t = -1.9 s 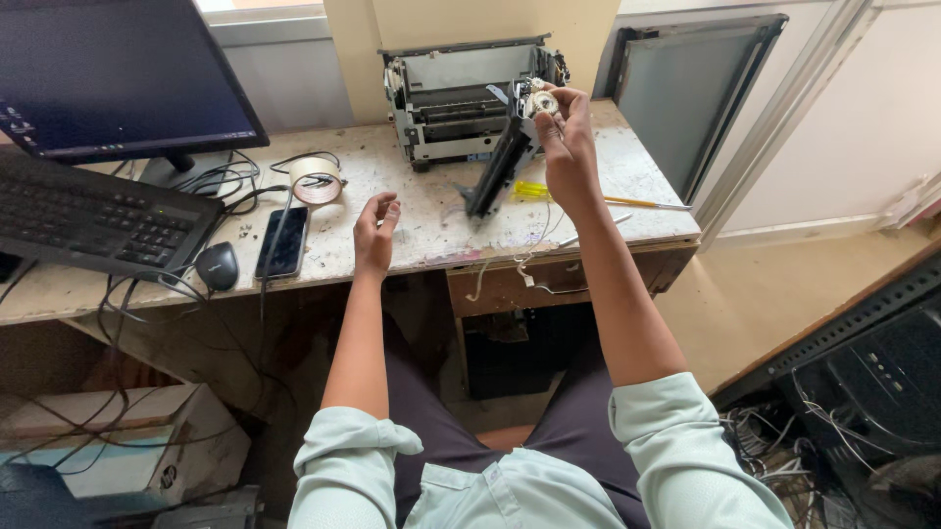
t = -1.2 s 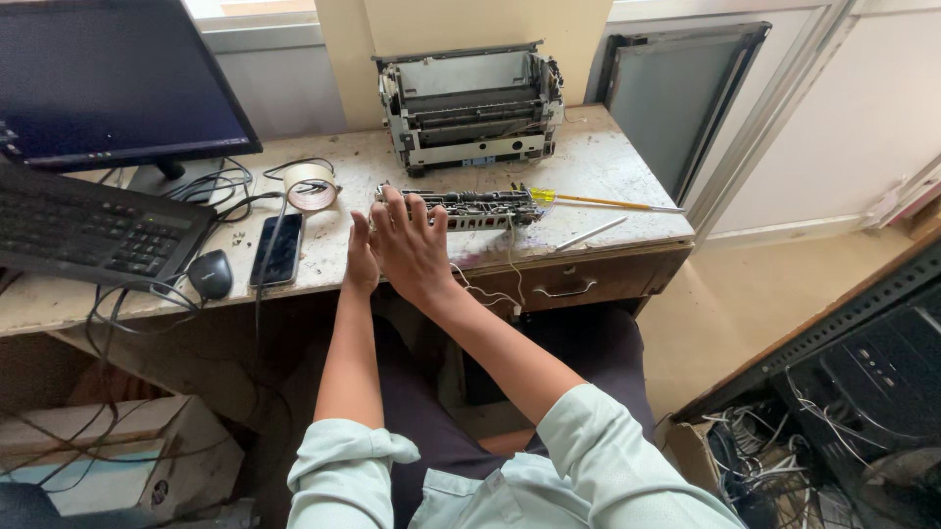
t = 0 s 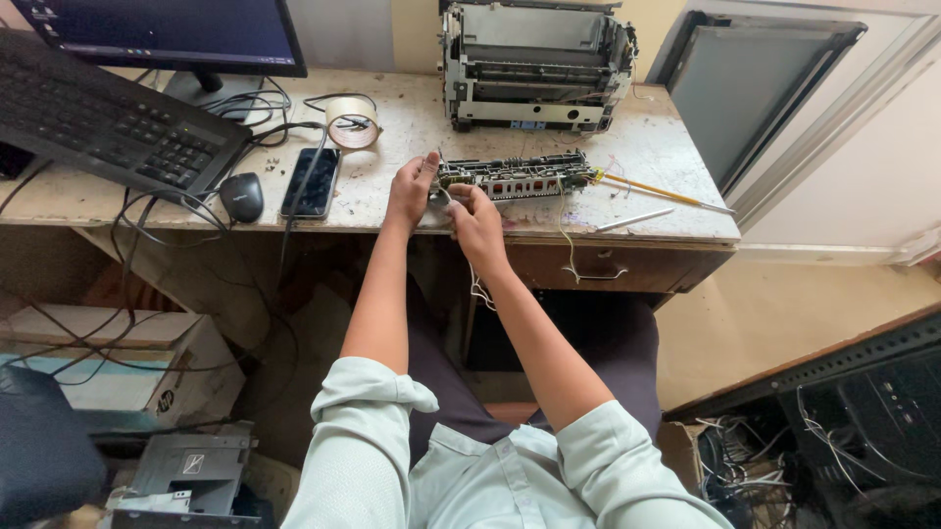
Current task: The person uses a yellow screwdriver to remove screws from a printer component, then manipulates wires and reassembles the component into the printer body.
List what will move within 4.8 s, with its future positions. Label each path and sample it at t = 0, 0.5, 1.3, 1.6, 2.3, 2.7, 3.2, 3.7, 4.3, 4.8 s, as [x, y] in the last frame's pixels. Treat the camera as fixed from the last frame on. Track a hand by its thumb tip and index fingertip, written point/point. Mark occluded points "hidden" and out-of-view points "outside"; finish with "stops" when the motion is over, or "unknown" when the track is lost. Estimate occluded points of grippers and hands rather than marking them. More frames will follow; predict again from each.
left hand: [435, 152]/[438, 176] [441, 156]/[447, 161] [453, 188]/[451, 161] [454, 195]/[452, 162] [461, 191]/[456, 158] stops
right hand: [452, 205]/[450, 190] [461, 179]/[469, 176] [467, 185]/[475, 181] [471, 194]/[477, 195] [475, 183]/[488, 185] [491, 190]/[500, 192] [489, 190]/[499, 197] [493, 187]/[500, 189] [498, 189]/[502, 187] [497, 179]/[503, 178]

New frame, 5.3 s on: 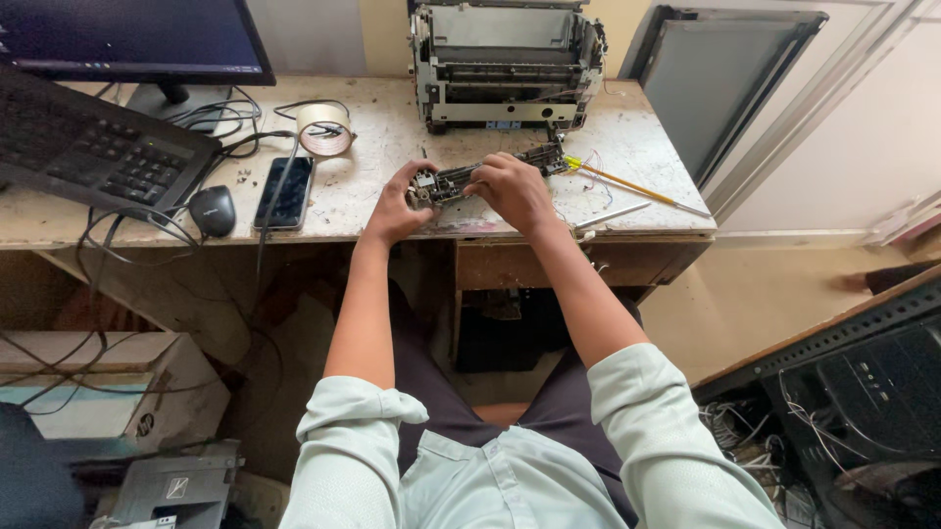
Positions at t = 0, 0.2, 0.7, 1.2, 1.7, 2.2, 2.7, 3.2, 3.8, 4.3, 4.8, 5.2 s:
left hand: [436, 209]/[435, 172] [443, 210]/[433, 174] [465, 217]/[448, 168] [463, 200]/[462, 172] [464, 200]/[460, 174] [464, 200]/[459, 174] [465, 200]/[459, 174] [465, 198]/[460, 171] [463, 198]/[458, 173] [475, 196]/[458, 172] [474, 194]/[459, 171] [465, 194]/[461, 178]
right hand: [465, 191]/[478, 182] [462, 192]/[473, 184] [467, 191]/[482, 177] [467, 182]/[485, 176] [500, 187]/[501, 183] [504, 183]/[496, 179] [504, 177]/[498, 184] [474, 183]/[478, 176] [476, 184]/[485, 179] [493, 183]/[501, 179] stops

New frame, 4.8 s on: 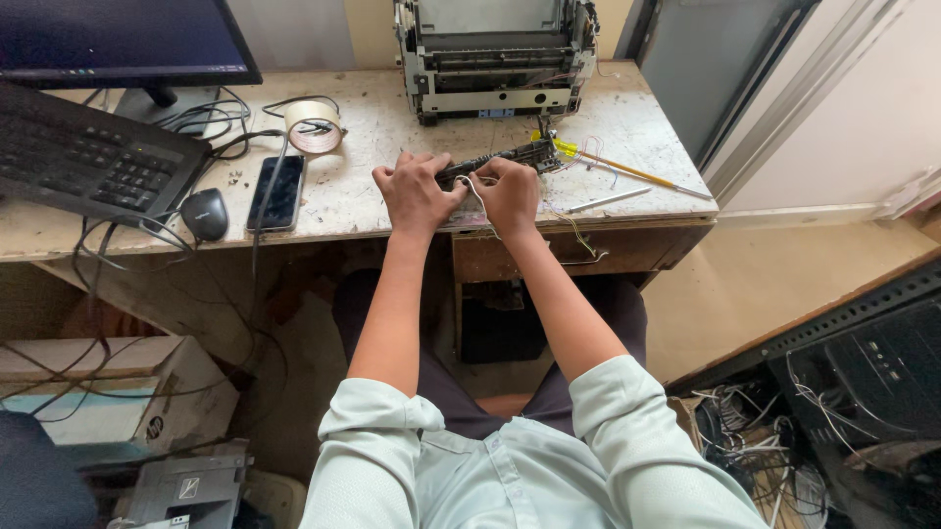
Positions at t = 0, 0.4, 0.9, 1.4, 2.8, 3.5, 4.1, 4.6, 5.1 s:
right hand: [471, 174]/[480, 172] [474, 171]/[485, 172] [473, 176]/[484, 178] [473, 177]/[484, 173] [482, 194]/[490, 191] [472, 180]/[482, 177] [471, 178]/[488, 180] [466, 174]/[479, 171] [480, 186]/[479, 175]

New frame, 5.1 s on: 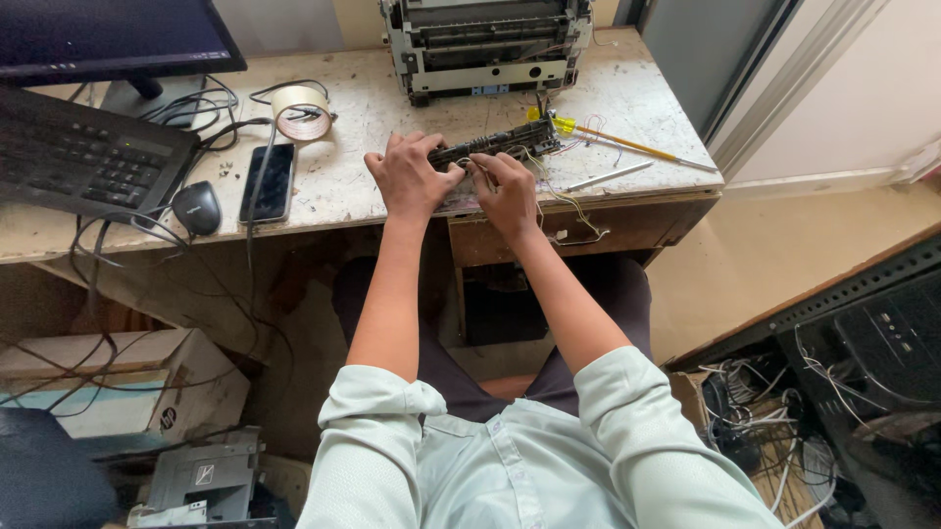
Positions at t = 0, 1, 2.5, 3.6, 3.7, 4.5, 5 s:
black printer fuser assembly with wires: [470, 151] [471, 152] [472, 155] [442, 172] stops
left hand: [454, 170]/[441, 150] [453, 161]/[437, 141] [453, 177]/[444, 150] [434, 183]/[418, 158] [434, 180]/[417, 157] [448, 182]/[418, 158] [471, 188]/[465, 155]
right hand: [474, 168]/[473, 157] [484, 183]/[482, 185] [482, 176]/[488, 174] [469, 184]/[478, 186] [470, 183]/[481, 186] [488, 176]/[497, 181] [513, 172]/[506, 170]

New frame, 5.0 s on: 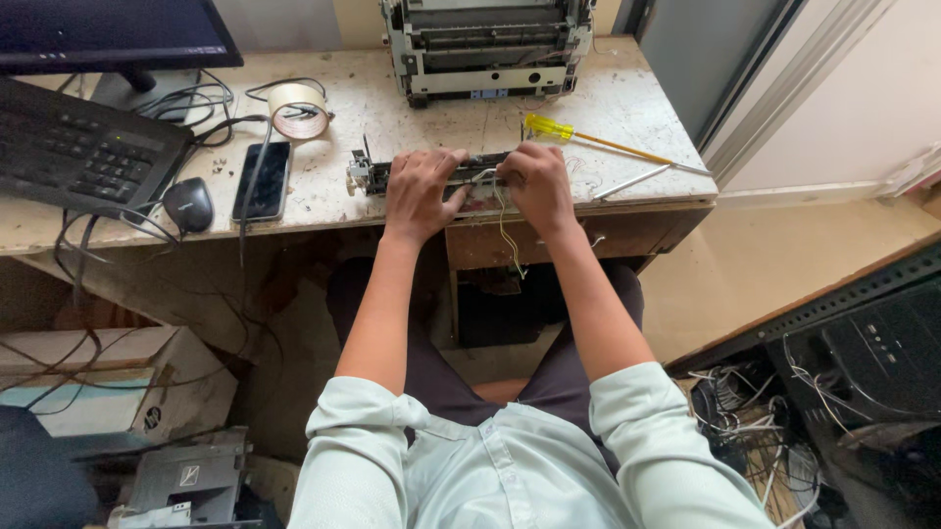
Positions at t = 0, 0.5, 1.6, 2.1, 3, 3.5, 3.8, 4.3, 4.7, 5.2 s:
left hand: [467, 188]/[463, 155] [464, 189]/[472, 174] stops
right hand: [510, 173]/[503, 171] [509, 171]/[511, 169] [490, 163]/[500, 163] [499, 159]/[495, 150] [504, 161]/[500, 158] [481, 197]/[495, 192] [481, 171]/[499, 180] [481, 164]/[504, 173] [486, 162]/[504, 171] [489, 161]/[503, 168]

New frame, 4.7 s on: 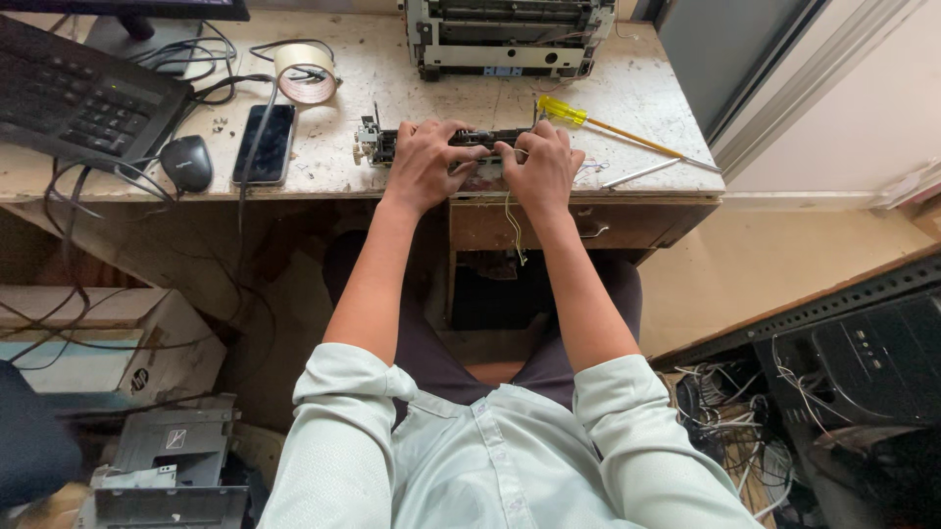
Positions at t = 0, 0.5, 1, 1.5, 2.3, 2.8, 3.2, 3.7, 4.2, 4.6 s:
left hand: [470, 166]/[483, 156] [469, 166]/[484, 156] [472, 166]/[481, 157] [470, 164]/[480, 157] [468, 164]/[483, 155] [469, 165]/[480, 156] [467, 168]/[477, 158] [469, 168]/[481, 159] [471, 169]/[482, 158] [476, 168]/[472, 117]
right hand: [497, 146]/[515, 156] [501, 144]/[514, 153] [525, 154]/[512, 151] [507, 165]/[511, 173] [496, 145]/[504, 144] [495, 144]/[502, 144] [500, 153]/[505, 151] [508, 185]/[508, 189] [515, 196]/[506, 171] [516, 197]/[511, 175]

